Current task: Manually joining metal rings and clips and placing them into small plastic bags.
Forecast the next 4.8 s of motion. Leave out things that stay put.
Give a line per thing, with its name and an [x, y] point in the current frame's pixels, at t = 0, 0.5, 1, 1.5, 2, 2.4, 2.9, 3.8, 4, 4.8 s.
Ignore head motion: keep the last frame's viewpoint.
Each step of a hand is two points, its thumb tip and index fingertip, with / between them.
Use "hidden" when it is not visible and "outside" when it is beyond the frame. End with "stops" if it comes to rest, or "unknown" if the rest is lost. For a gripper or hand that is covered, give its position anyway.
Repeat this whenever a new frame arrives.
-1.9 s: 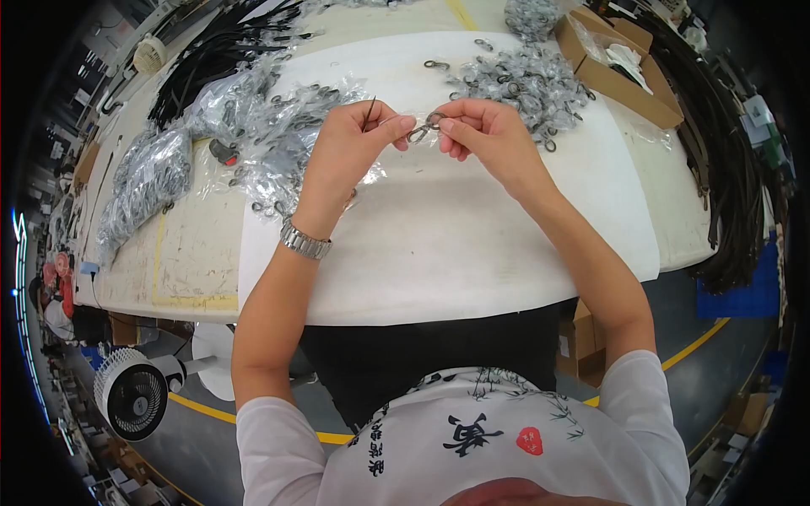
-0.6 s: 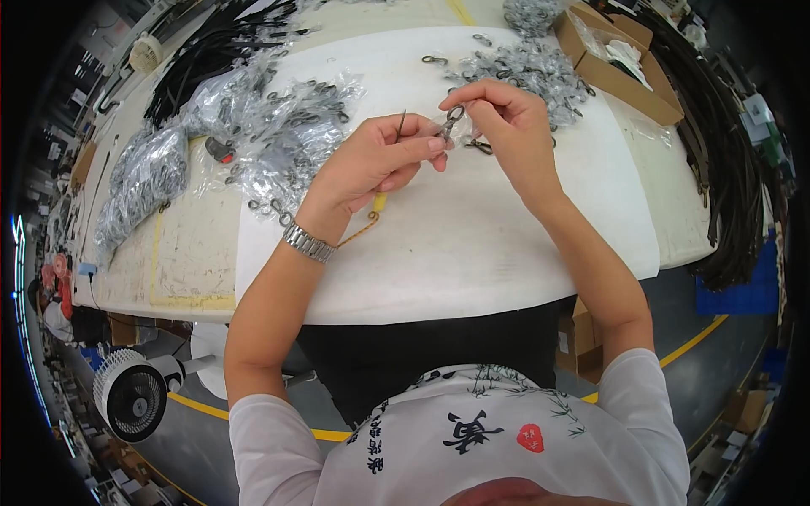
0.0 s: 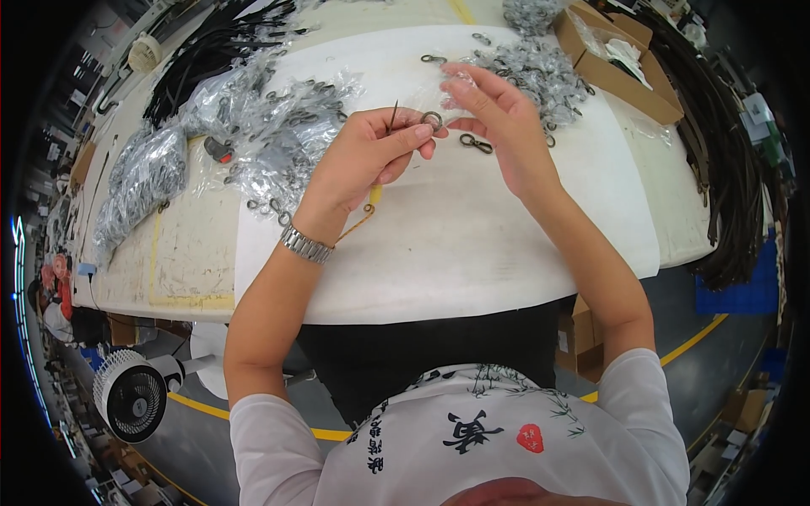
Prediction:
yellow-handled awl: [386, 147] [378, 118] [366, 117] [367, 124] [362, 115] [377, 121] [358, 127] hidden hidden [376, 122]
metal swivel clip: [429, 123] [411, 115] [419, 104] [425, 104] [435, 122] [423, 141] [425, 133] [435, 130] hidden hidden
small clear plastic bag: [456, 91] [446, 105] [442, 105] [443, 104] [439, 83] [405, 111] [402, 119] [428, 125] hidden hidden
left hand: [432, 132]/[440, 136] [416, 110]/[421, 110] [409, 102]/[415, 101] [415, 111]/[412, 122] [410, 104]/[414, 118] [417, 118]/[416, 121] [380, 100]/[391, 96] [411, 122]/[424, 114] [358, 102]/[356, 89] [396, 130]/[399, 117]
right hand: [467, 80]/[450, 81] [469, 89]/[446, 99] [465, 90]/[442, 102] [467, 95]/[444, 95] [445, 108]/[433, 95] [433, 126]/[413, 130] [431, 140]/[431, 148] [433, 134]/[423, 148] [513, 60]/[480, 65] [436, 121]/[418, 132]

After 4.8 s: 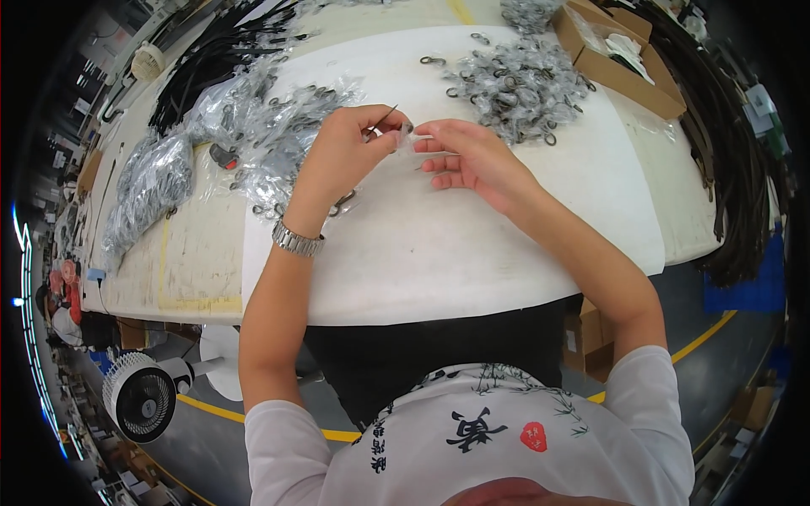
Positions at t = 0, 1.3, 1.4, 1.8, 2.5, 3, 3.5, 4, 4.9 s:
yellow-handled awl: [376, 126] [379, 125] [388, 132] [380, 128] [389, 154] [389, 151] [369, 131] stops
metal swivel clip: [404, 130] [420, 126] [421, 129] [415, 148] [416, 133] [425, 135] [415, 123] [419, 115] [420, 150]
small clear plastic bag: [405, 139] [429, 139] [433, 147] [414, 172] [428, 129] [424, 133] [446, 109] [436, 116] [418, 100]
left hand: [395, 134]/[399, 121] [416, 126]/[402, 151] [415, 131]/[401, 148] [415, 124]/[404, 142] [428, 127]/[432, 137] [434, 144]/[433, 147] [414, 115]/[421, 117] [412, 113]/[416, 110] [409, 108]/[415, 118]
right hand: [435, 124]/[418, 135] [430, 118]/[421, 142] [430, 121]/[420, 144] [425, 133]/[422, 155] [442, 108]/[426, 112] [444, 112]/[424, 117] [469, 89]/[446, 96] [463, 98]/[439, 97] [431, 125]/[417, 117]

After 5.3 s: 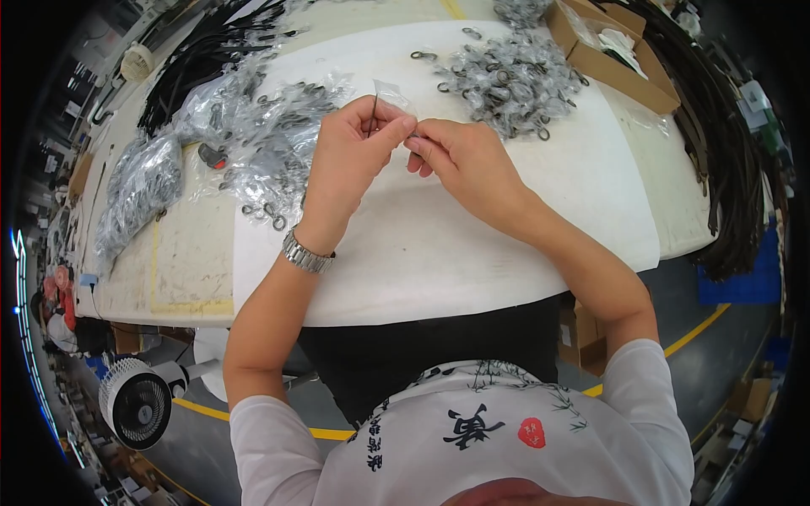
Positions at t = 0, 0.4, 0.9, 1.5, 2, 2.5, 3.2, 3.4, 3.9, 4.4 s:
yellow-handled awl: [370, 129] [359, 143] [370, 128] [339, 163] hidden hidden [341, 137] [350, 138] [361, 124] [360, 135]
metal swivel clip: [415, 135] [409, 133] [414, 134] [417, 135] [413, 124] [461, 77] [388, 95] stops
small clear plastic bag: [394, 101] [392, 108] [386, 112] [376, 121] [409, 118] [462, 64] [396, 93] stops
left hand: [411, 119]/[407, 126] [399, 108]/[404, 116] [410, 122]/[405, 126] [379, 110]/[402, 102] [400, 132]/[432, 124] [375, 109]/[392, 105] [364, 126]/[360, 121] [364, 128]/[367, 120] [368, 136]/[365, 109] [394, 141]/[400, 117]
right hand: [411, 139]/[412, 152] [417, 130]/[419, 157] [413, 142]/[424, 140] [426, 125]/[425, 152] [431, 123]/[428, 140] [470, 77]/[436, 80] unknown

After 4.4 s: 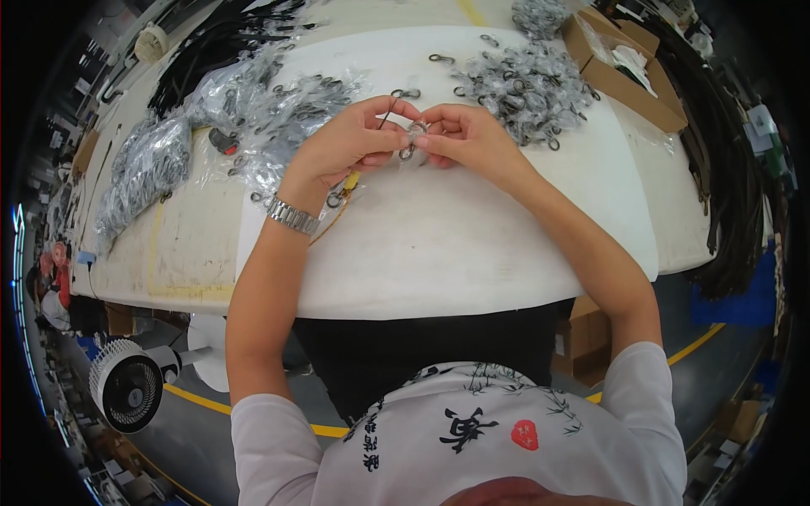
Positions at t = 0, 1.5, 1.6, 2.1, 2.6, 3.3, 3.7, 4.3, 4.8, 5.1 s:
yellow-handled awl: [376, 132] [395, 154] [399, 154] [379, 135] [376, 120] [389, 132] [388, 128] [378, 129] [393, 129] [343, 124]
metal swivel clip: [411, 140] [438, 136] [441, 140] [427, 122] [425, 113] [440, 114] [435, 112] [428, 148] [428, 142] [424, 134]
small clear plastic bag: [415, 149] [437, 130] [446, 121] [445, 114] [449, 109] [455, 108] [442, 104] [429, 105] [414, 115] [400, 120]
left hand: [410, 140]/[416, 117] [439, 131]/[442, 148] [441, 134]/[444, 148] [423, 129]/[425, 127] [419, 111]/[421, 109] [429, 121]/[425, 129] [430, 116]/[427, 125] [422, 112]/[423, 123] [423, 123]/[424, 122] [366, 90]/[378, 82]
right hand: [420, 141]/[419, 131] [453, 101]/[450, 109] [459, 92]/[451, 100] [464, 97]/[444, 104] [472, 89]/[448, 99] [478, 87]/[453, 92] [454, 103]/[437, 95] [427, 131]/[407, 127] [431, 145]/[423, 153] [431, 135]/[425, 146]

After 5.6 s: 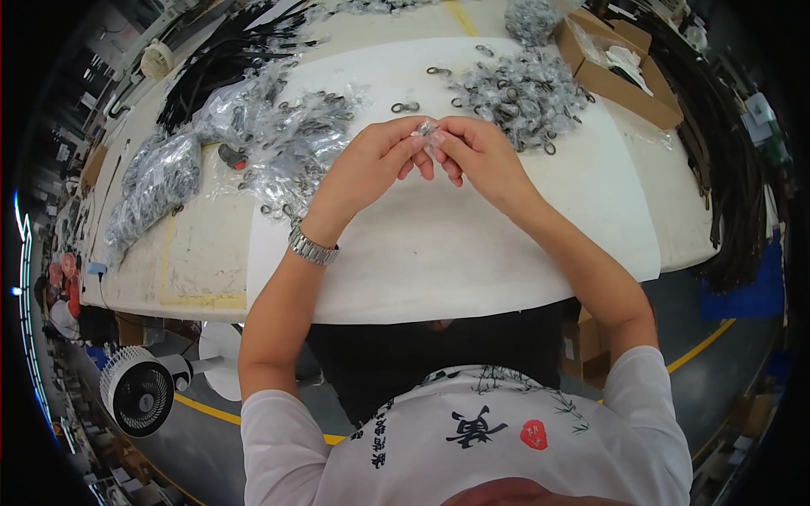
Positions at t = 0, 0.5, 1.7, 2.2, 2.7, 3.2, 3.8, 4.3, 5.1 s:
yellow-handled awl: hidden hidden [356, 129] [370, 131] [365, 124] [379, 154] [393, 159] [391, 155] [381, 132]
metal swivel clip: [433, 137] [488, 81] hidden hidden hidden hidden hidden hidden hidden
metal swivel clip: hidden hidden [391, 140] [417, 169] [418, 133] [432, 118] [435, 136] [427, 139] [421, 122]
small clear plastic bag: hidden hidden [394, 145] [411, 146] [407, 144] [432, 126] [441, 123] [433, 135] [444, 117]
left hand: [421, 138]/[442, 128] [362, 116]/[360, 102] [391, 127]/[388, 130] [403, 124]/[409, 124] [399, 121]/[398, 125] [414, 130]/[422, 132] [424, 123]/[437, 142] [431, 144]/[435, 145] [415, 122]/[421, 117]
right hand: [437, 135]/[432, 153] [489, 82]/[471, 85] [409, 160]/[407, 141] [416, 153]/[419, 159] [420, 143]/[423, 153] [453, 102]/[447, 111] [452, 95]/[453, 106] [446, 113]/[430, 122] [468, 97]/[445, 106]

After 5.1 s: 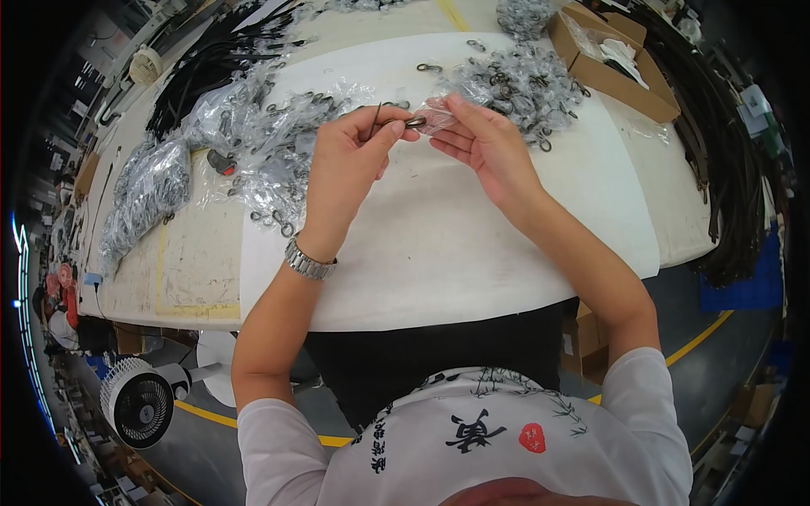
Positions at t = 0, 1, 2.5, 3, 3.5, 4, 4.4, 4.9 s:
yellow-handled awl: [371, 134] [361, 130] [376, 133] [384, 138] hidden hidden hidden [329, 115]
metal swivel clip: [411, 123] [413, 120] [418, 152] [412, 150] [423, 130] [425, 133] hidden hidden
small clear plastic bag: [435, 116] [433, 119] [400, 125] [399, 123] [413, 127] [420, 128] hidden hidden
left hand: [405, 123]/[412, 117] [398, 122]/[400, 113] [409, 129]/[410, 128] [407, 132]/[416, 126] [402, 135]/[427, 119] [408, 137]/[421, 115] [331, 128]/[326, 113] [347, 108]/[341, 107]
right hand: [459, 95]/[436, 105] [456, 103]/[434, 105] [417, 139]/[408, 145] [424, 152]/[424, 155] [432, 130]/[427, 151] [428, 133]/[419, 151] [497, 76]/[471, 77] [424, 143]/[413, 138]

